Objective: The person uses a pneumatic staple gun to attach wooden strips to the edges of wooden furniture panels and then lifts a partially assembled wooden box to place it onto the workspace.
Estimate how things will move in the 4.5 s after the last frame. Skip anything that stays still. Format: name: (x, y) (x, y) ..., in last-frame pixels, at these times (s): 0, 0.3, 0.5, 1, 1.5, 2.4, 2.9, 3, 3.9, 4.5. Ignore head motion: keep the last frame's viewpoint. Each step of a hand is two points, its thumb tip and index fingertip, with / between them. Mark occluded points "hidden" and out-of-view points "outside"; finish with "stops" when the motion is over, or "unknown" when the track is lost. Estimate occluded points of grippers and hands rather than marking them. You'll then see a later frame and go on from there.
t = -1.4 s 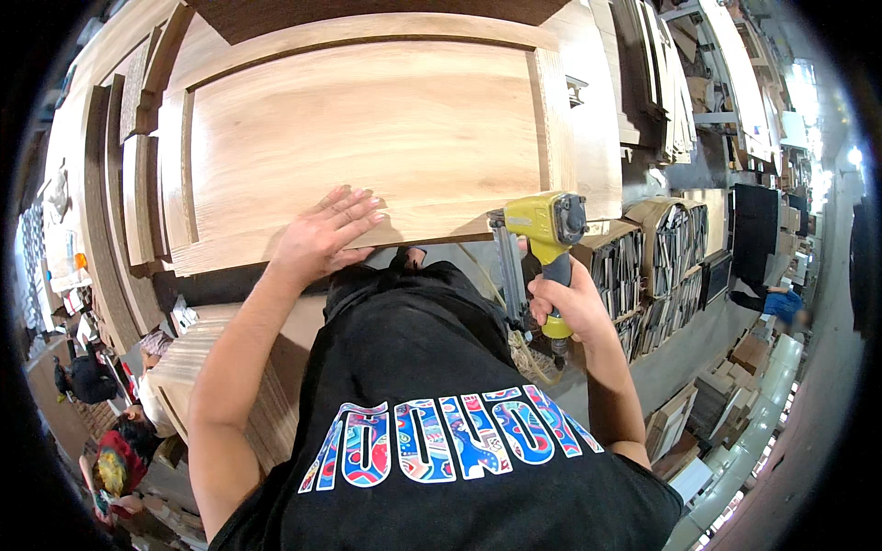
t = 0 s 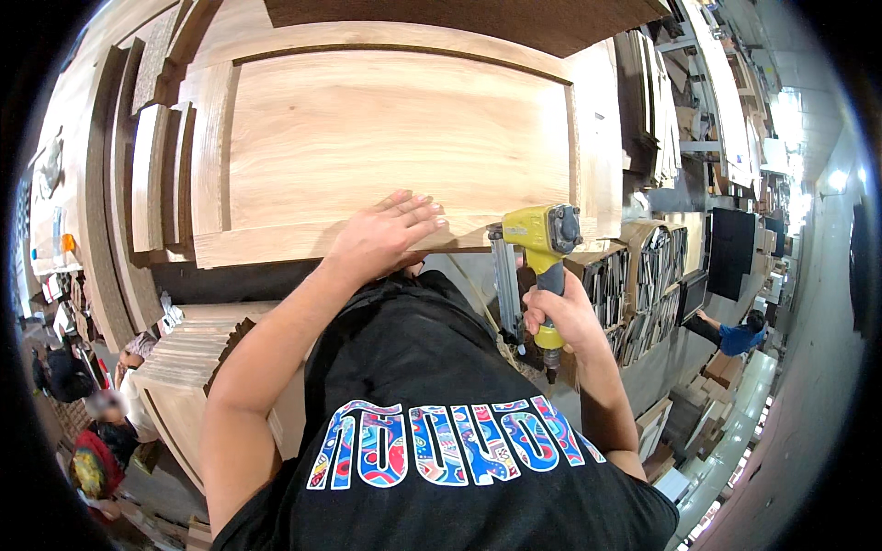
yellow pneumatic staple gun: (539, 253) (500, 249) (486, 249) (481, 252) (419, 248) (450, 257) (395, 253) (373, 252) (347, 251) (306, 249)
left hand: (418, 252)/(440, 219) (385, 255)/(402, 223) (326, 260)/(328, 231) (313, 263)/(317, 233) (313, 260)/(323, 231) (239, 265)/(231, 236) (232, 261)/(220, 235) (234, 261)/(220, 231) stops
right hand: (527, 296)/(519, 269) (490, 298)/(478, 263) (475, 300)/(465, 266) (466, 302)/(463, 272) (409, 306)/(404, 271) (434, 303)/(438, 287) (383, 308)/(379, 265) (362, 309)/(360, 263) (341, 311)/(341, 278) (303, 309)/(302, 272)

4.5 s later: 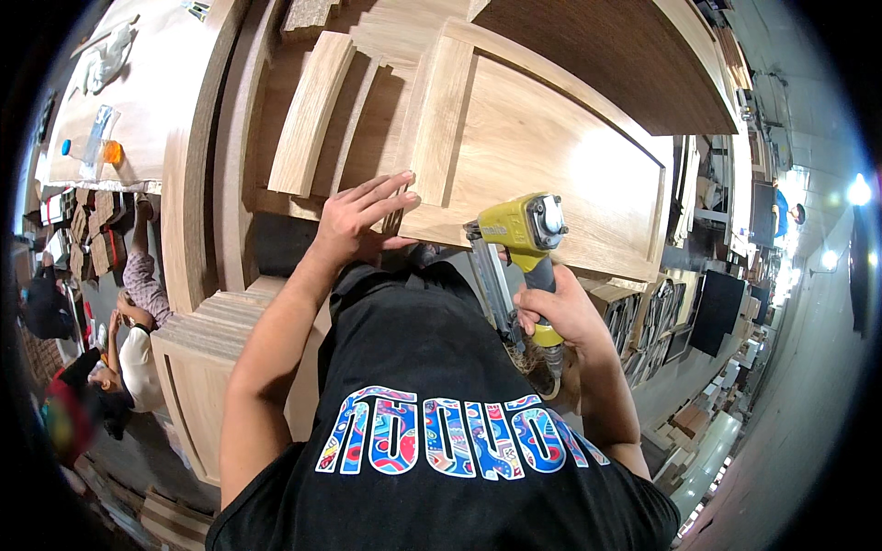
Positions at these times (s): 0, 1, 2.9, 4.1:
yellow pneumatic staple gun: (524, 248) (475, 235) hidden (678, 238)
framed wooden panel: (554, 154) (554, 154) (636, 143) (647, 2)
left hand: (410, 240)/(412, 197) (413, 239)/(415, 197) (455, 78)/(424, 51) outside
right hand: (516, 298)/(504, 266) (491, 283)/(483, 264) (687, 251)/(694, 238) (721, 99)/(716, 110)

